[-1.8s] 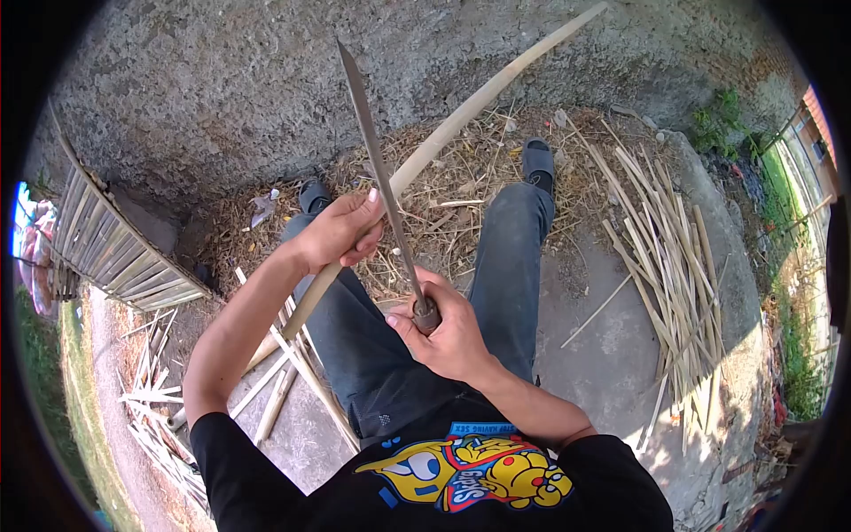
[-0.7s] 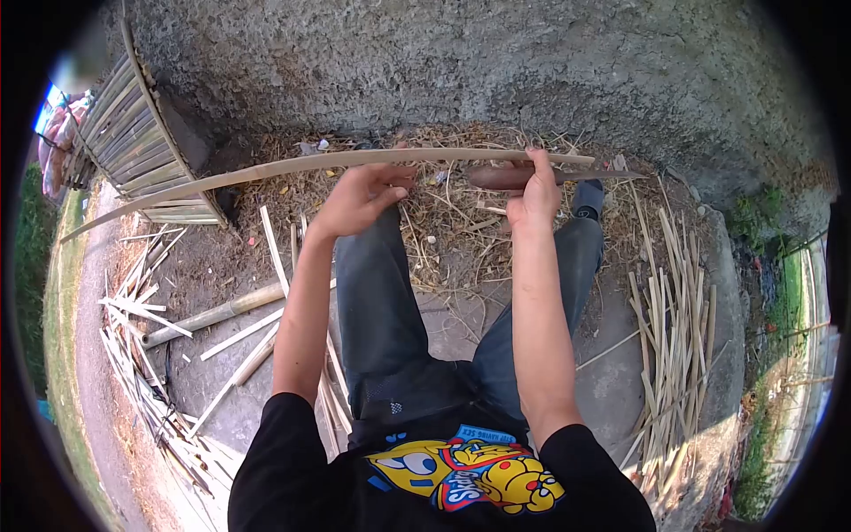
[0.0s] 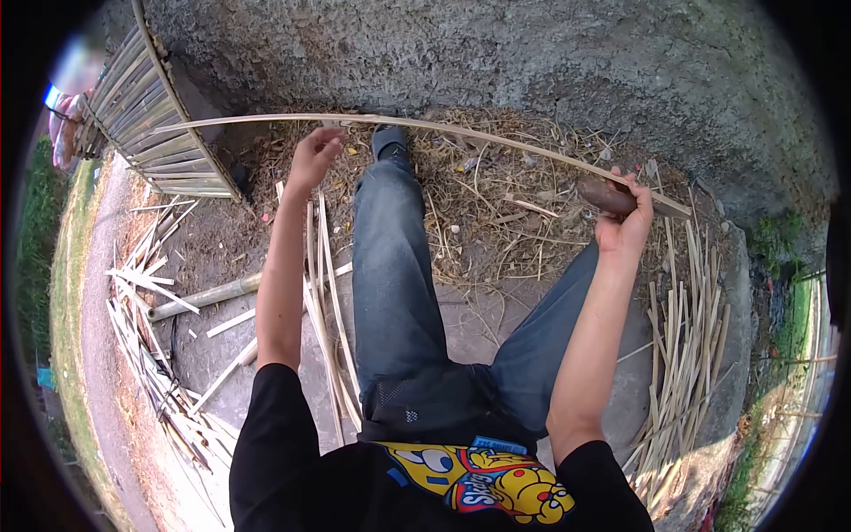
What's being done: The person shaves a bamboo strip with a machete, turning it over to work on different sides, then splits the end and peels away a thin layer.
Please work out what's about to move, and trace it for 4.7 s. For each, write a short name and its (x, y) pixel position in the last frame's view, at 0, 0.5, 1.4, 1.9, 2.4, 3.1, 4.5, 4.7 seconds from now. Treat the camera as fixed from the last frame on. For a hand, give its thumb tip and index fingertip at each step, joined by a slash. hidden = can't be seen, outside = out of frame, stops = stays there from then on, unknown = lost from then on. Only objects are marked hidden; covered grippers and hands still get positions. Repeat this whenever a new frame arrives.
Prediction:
long bamboo strip: (419, 124) (420, 127) (409, 108) (415, 111) (376, 170) (395, 243) (415, 231) (404, 243)
machete with wooden handle: (622, 201) (646, 180) (432, 227) (368, 230) (626, 145) (387, 195) (490, 138) (394, 205)
left hand: (337, 136)/(338, 127) (302, 184)/(275, 138) (404, 118)/(395, 128) (411, 120)/(394, 146) (343, 208)/(342, 233) (375, 265)/(378, 295) (345, 314)/(338, 339) (346, 320)/(342, 344)
right hand: (632, 178)/(630, 176) (665, 161)/(665, 158) (364, 307)/(392, 293) (347, 316)/(364, 311) (578, 169)/(593, 162) (426, 232)/(466, 230) (505, 197)/(515, 196) (446, 244)/(470, 240)

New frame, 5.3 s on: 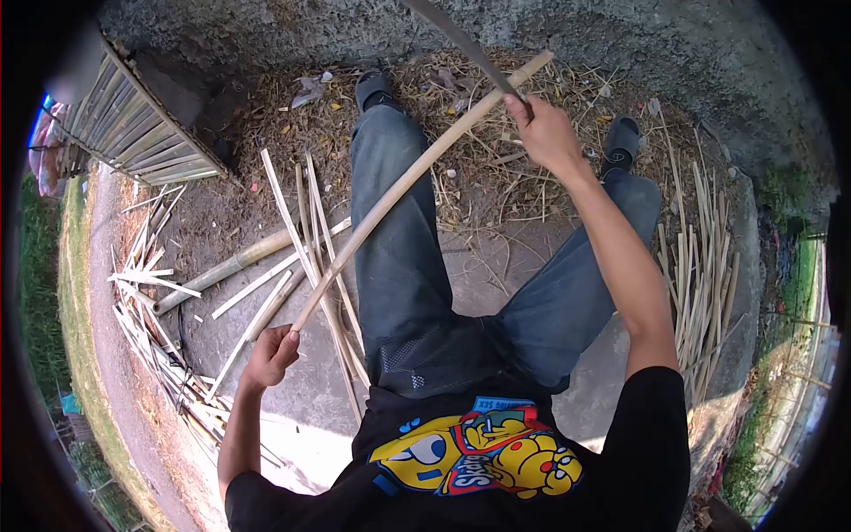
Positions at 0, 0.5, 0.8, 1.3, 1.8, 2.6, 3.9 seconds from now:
long bamboo strip: (398, 190) (389, 209) (394, 194) (408, 204) (379, 194) (385, 197) (381, 113)
machete with wooden handle: (487, 66) (367, 173) (401, 106) (530, 63) (653, 125) (357, 174) (557, 97)
left hand: (294, 326)/(288, 348) (305, 313)/(297, 340) (309, 310)/(300, 335) (300, 320)/(291, 339) (264, 344)/(256, 365) (357, 238)/(344, 257) (300, 256)/(299, 279)
right hand: (508, 95)/(524, 118) (434, 204)/(459, 186) (470, 143)/(498, 138) (546, 88)/(563, 106) (664, 82)/(648, 100) (425, 199)/(453, 181) (555, 87)/(551, 120)

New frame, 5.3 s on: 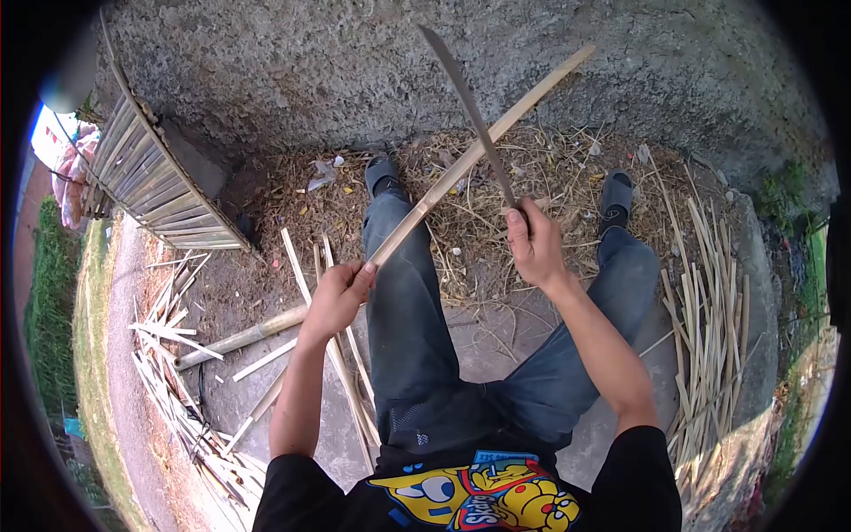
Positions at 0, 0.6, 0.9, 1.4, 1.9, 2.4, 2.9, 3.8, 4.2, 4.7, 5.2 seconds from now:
long bamboo strip: (415, 217) (411, 247) (401, 249) (406, 243) (375, 248) (390, 265) (394, 265) (377, 260) (374, 259) (378, 256) (370, 256)
machete with wooden handle: (487, 144) (414, 183) (378, 225) (440, 178) (532, 126) (374, 245) (423, 196) (556, 168) (542, 145) (551, 147) (484, 161)
left hand: (372, 262)/(368, 286) (384, 283)/(378, 305) (364, 302)/(359, 326) (317, 345)/(311, 368) (313, 340)/(310, 355) (342, 323)/(337, 333) (314, 340)/(310, 349) (297, 354)/(291, 373) (295, 351)/(296, 371) (297, 346)/(297, 366) (347, 296)/(355, 311)
right hand: (509, 209)/(512, 219) (456, 225)/(474, 229) (433, 246)/(455, 223) (484, 214)/(504, 213) (543, 164)/(545, 187) (429, 262)/(451, 240) (474, 231)/(494, 223) (559, 160)/(556, 180) (546, 164)/(539, 182) (556, 163)/(545, 178) (498, 200)/(491, 215)

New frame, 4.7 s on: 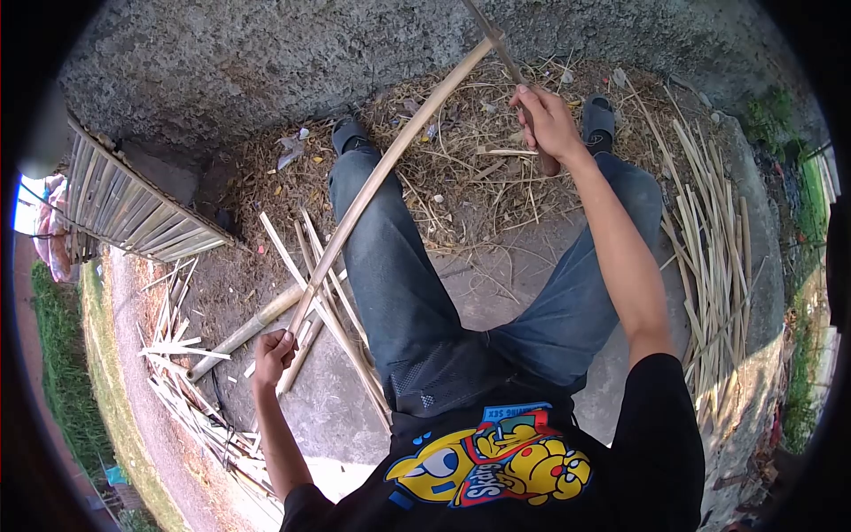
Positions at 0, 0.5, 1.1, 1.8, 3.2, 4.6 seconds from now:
long bamboo strip: (352, 217) (339, 218) (364, 218) (368, 201) (372, 218) (347, 211)
machete with wooden handle: (513, 70) (440, 94) (336, 167) (325, 166) (321, 192) (370, 101)
left hand: (288, 328)/(293, 348) (323, 265)/(335, 278) (354, 240)/(357, 258) (356, 216)/(359, 239) (361, 241)/(366, 269) (329, 261)/(327, 281)
right hand: (522, 85)/(513, 103) (462, 132)/(458, 149) (393, 191)/(421, 180) (386, 196)/(417, 184) (394, 205)/(421, 180) (414, 136)/(442, 136)

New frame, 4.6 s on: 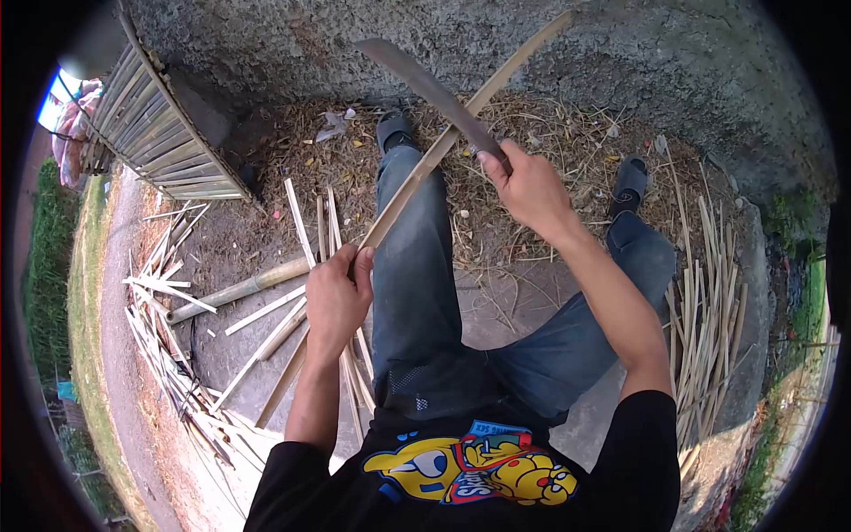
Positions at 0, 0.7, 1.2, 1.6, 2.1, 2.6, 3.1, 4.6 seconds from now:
long bamboo strip: (398, 203) (421, 254) (411, 218) (409, 210) (408, 199) (365, 210) (151, 160) (399, 225)
machete with wooden handle: (449, 106) (603, 99) (490, 118) (529, 109) (541, 100) (659, 124) (568, 110) (375, 198)
left hand: (368, 246)/(358, 265) (347, 307)/(335, 318) (365, 260)/(354, 271) (326, 278)/(319, 289) (299, 287)/(291, 305) (246, 324)/(240, 346) (120, 165)/(139, 147) (373, 252)/(372, 265)
right hand: (483, 153)/(504, 160) (605, 105)/(608, 126) (522, 159)/(539, 172) (556, 153)/(569, 168) (561, 154)/(568, 171) (657, 135)/(644, 156) (535, 153)/(548, 160) (424, 232)/(453, 220)

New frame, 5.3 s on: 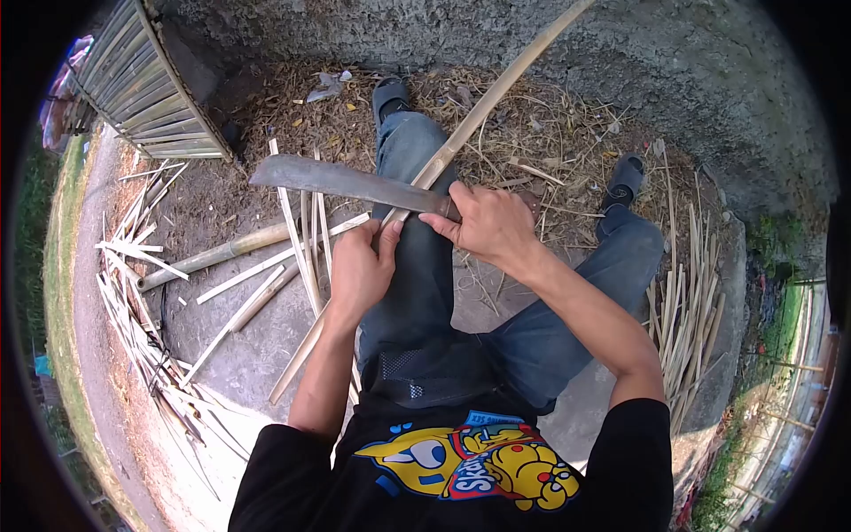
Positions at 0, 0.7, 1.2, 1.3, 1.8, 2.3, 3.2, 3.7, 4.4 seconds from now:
machete with wooden handle: (366, 188) (424, 139) (375, 189) (385, 176) (441, 111) (578, 93) (591, 115) (595, 111) (583, 114)
left hand: (394, 220)/(382, 240) (349, 266)/(335, 283) (347, 261)/(338, 273) (346, 265)/(337, 274) (331, 275)/(323, 285) (299, 305)/(289, 314) (516, 512)/(540, 494) (453, 298)/(445, 260) outside/(493, 523)
right hand: (436, 207)/(476, 198) (476, 183)/(508, 189) (447, 213)/(481, 205) (446, 208)/(481, 194) (485, 156)/(514, 165) (575, 100)/(563, 127) (535, 114)/(537, 117) (536, 114)/(538, 118) (525, 121)/(530, 126)

